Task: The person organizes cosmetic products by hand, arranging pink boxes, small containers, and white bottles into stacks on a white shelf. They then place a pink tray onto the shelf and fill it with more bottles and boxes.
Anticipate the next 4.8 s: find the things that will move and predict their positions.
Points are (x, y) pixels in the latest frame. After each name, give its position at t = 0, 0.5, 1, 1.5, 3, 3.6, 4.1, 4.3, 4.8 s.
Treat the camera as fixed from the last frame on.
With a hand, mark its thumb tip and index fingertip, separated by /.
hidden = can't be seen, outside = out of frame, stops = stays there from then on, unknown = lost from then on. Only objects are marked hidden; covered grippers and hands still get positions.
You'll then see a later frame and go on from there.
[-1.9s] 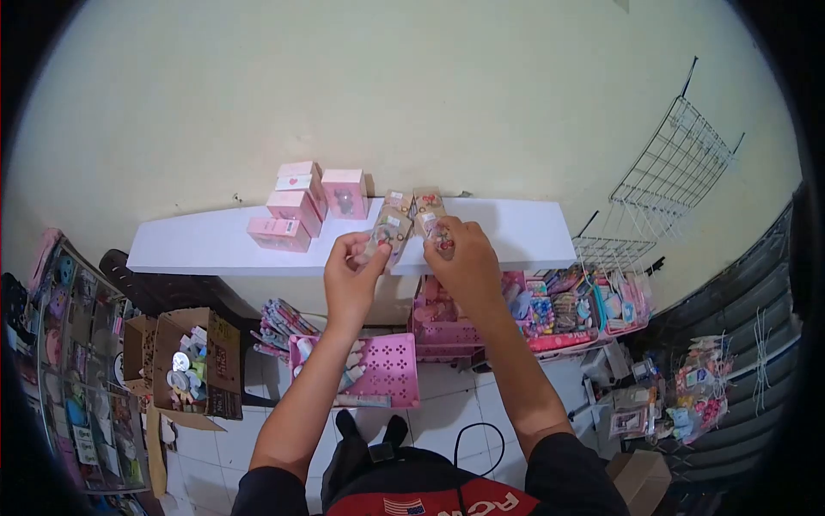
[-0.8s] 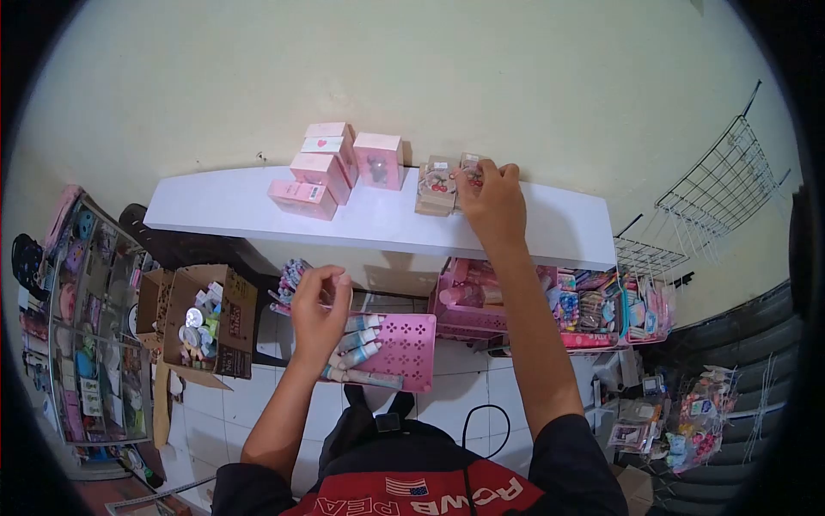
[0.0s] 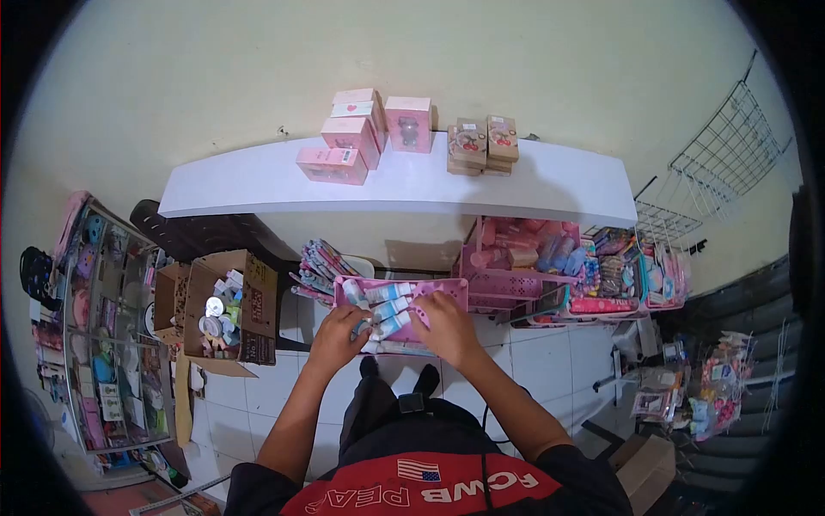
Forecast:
white bottle with blue label: hidden hidden (354, 294) (336, 275) (259, 138) stops
white bottle with blue label: hidden hidden (358, 322) (367, 314) (276, 138) stops
left hand: (368, 332)/(369, 317) (356, 317)/(372, 308) (351, 304)/(362, 288) (340, 285)/(342, 266) (268, 138)/(266, 128) (275, 234)/(268, 218) (381, 304)/(389, 296) (380, 301)/(391, 293) (376, 307)/(395, 285)
right hand: (414, 317)/(417, 303) (378, 342)/(384, 330) (369, 336)/(377, 324) (367, 313)/(376, 299) (275, 139)/(280, 126) (276, 215)/(278, 198) (406, 305)/(418, 297) (403, 305)/(414, 296) (404, 307)/(410, 299)

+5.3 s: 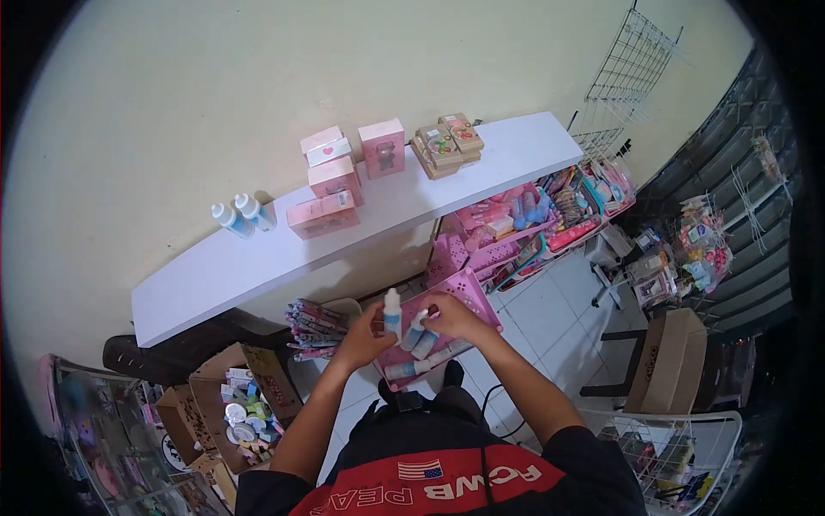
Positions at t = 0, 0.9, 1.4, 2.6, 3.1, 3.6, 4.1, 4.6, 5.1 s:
white bottle with blue label: (392, 315) (301, 300) (212, 267) (200, 264) stops
white bottle with blue label: (415, 332) (351, 287) (245, 247) (215, 254) stops
white bottle with blue label: (404, 370) (404, 370) (404, 370) (404, 370) (404, 370) hidden hidden hidden (400, 354)
left hand: (396, 336)/(389, 306) (316, 318)/(297, 285) (231, 276)/(211, 254) (218, 275)/(188, 255) (255, 310)/(231, 292) (389, 350)/(387, 332) (424, 372)/(422, 357) (425, 373)/(424, 358) (403, 363)/(397, 344)
right hand: (422, 324)/(420, 312) (349, 293)/(343, 269) (228, 252)/(218, 227) (211, 263)/(195, 246) (278, 290)/(267, 269) (407, 326)/(404, 307) (435, 332)/(437, 318) (431, 323)/(442, 319) (418, 335)/(420, 322)

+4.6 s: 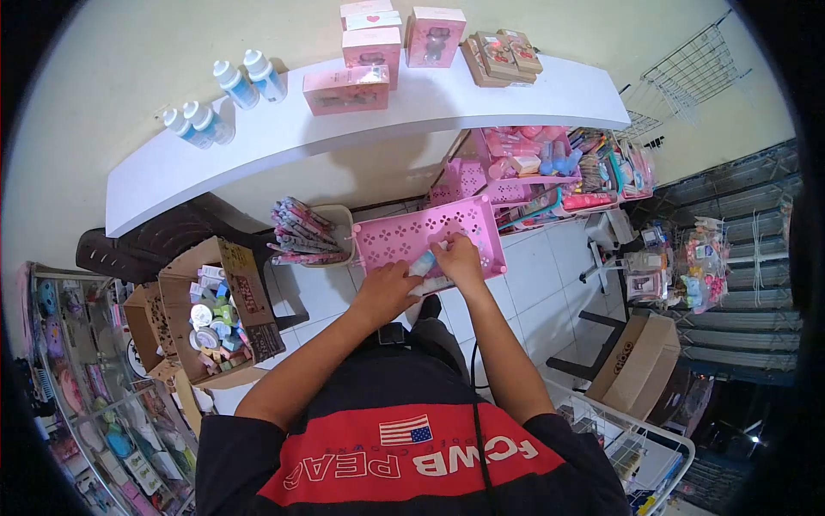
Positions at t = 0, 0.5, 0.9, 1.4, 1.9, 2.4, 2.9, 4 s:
white bottle with blue label: hidden (393, 272) (366, 265) (259, 213) (187, 157) (231, 111) (233, 112) (240, 109)
white bottle with blue label: (424, 262) (419, 259) (408, 262) (333, 208) (233, 127) (266, 90) (265, 90) (270, 96)
left hand: (415, 300)/(417, 283) (396, 283)/(394, 260) (372, 272)/(368, 249) (264, 215)/(249, 194) (197, 156)/(181, 136) (240, 110)/(227, 89) (247, 138)/(218, 111) (437, 290)/(438, 275)
right hand: (432, 245)/(444, 244) (418, 255)/(423, 241) (405, 269)/(411, 248) (333, 217)/(339, 186) (222, 128)/(224, 94) (256, 94)/(257, 70) (259, 92)/(259, 64) (460, 269)/(466, 255)

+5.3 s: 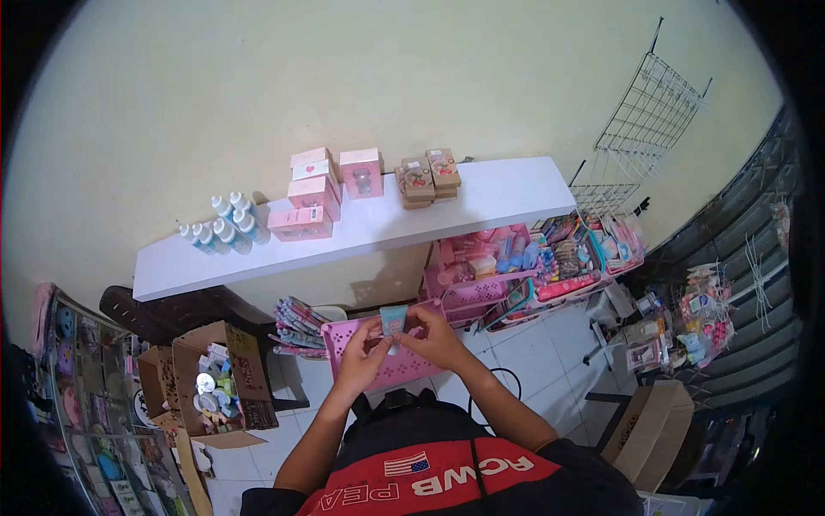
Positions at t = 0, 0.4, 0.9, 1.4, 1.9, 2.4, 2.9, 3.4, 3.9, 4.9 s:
blue cosmetic tube: (393, 324) (459, 266) (483, 144) (474, 147) stops
pink teddy bear box: (300, 224) (300, 224) (300, 224) (300, 224) (300, 224) (300, 224) (302, 223) (300, 222) (299, 240) (329, 324)
pink teddy bear box: (313, 195) (313, 195) (313, 195) (313, 195) (313, 195) (313, 195) (313, 195) (313, 195) (312, 203) (376, 284)
left hand: (388, 339)/(385, 320) (399, 326)/(397, 309) (392, 332)/(388, 320) (387, 331)/(384, 320) (374, 290)/(370, 277) (326, 299)/(320, 286) (297, 241)/(282, 209) (294, 241)/(283, 212) (291, 261)/(283, 232) (311, 312)/(307, 297)
right hand: (395, 338)/(396, 319) (456, 277)/(459, 263) (478, 157)/(481, 146) (475, 160)/(478, 147) (475, 211)/(476, 201) (399, 248)/(398, 235) (334, 246)/(338, 231) (328, 214)/(335, 194) (322, 207)/(324, 179) (386, 281)/(389, 255)

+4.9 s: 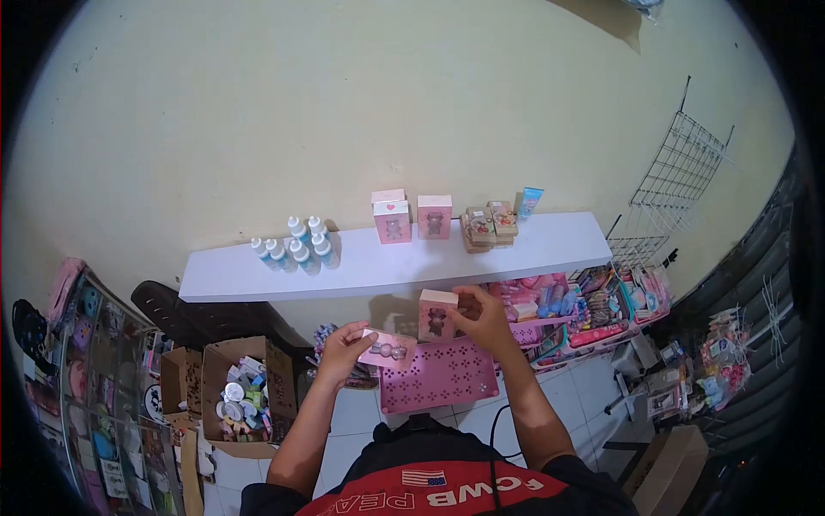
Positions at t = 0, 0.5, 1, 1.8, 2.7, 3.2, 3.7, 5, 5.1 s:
pink teddy bear box: (387, 350) (405, 355) (393, 354) (396, 360) (391, 351) stops
pink teddy bear box: (438, 316) (452, 350) (454, 361) (416, 363) (394, 389) (397, 394) (396, 373) stops
left hand: (372, 337)/(368, 323) (414, 354)/(414, 335) (400, 363)/(406, 344) (395, 372)/(406, 348) (383, 360)/(387, 340) (383, 362)/(387, 340) (382, 362)/(386, 340) (381, 381)/(386, 364) (381, 382)/(386, 364)
right hand: (449, 313)/(453, 291) (462, 347)/(468, 330) (462, 357)/(468, 341) (415, 367)/(418, 346) (402, 392)/(400, 383) (421, 393)/(407, 381) (399, 377)/(390, 365) (406, 382)/(402, 368) (408, 383)/(403, 368)

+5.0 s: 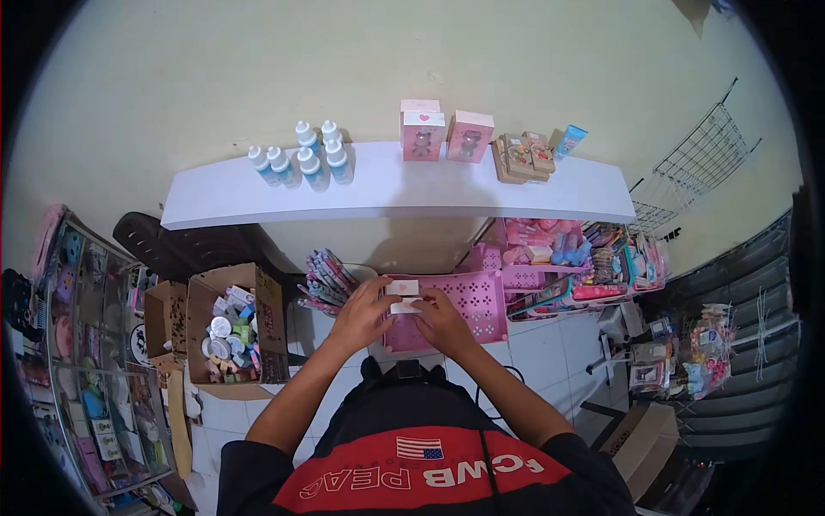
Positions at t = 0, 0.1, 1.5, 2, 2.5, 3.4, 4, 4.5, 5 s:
pink teddy bear box with heart lid: (423, 137) (423, 137) (423, 137) (423, 137) (422, 135) (395, 197) (389, 281) (410, 319) (408, 323)
pink teddy bear box: (420, 106) (420, 106) (420, 106) (420, 106) (420, 106) (413, 127) (453, 230) (463, 296) (456, 321)
left hand: (390, 318)/(398, 299) (390, 319)/(398, 299) (411, 271)/(410, 251) (421, 264)/(418, 247) (435, 164)/(411, 124) (393, 212)/(380, 180) (379, 281)/(369, 254) (408, 328)/(405, 303) (405, 334)/(405, 312)
right hand: (417, 320)/(414, 304) (419, 321)/(416, 305) (465, 243)/(465, 229) (467, 178)/(468, 161) (460, 109)/(460, 94) (427, 122)/(417, 112) (467, 234)/(462, 200) (475, 299)/(474, 270) (465, 324)/(463, 295)

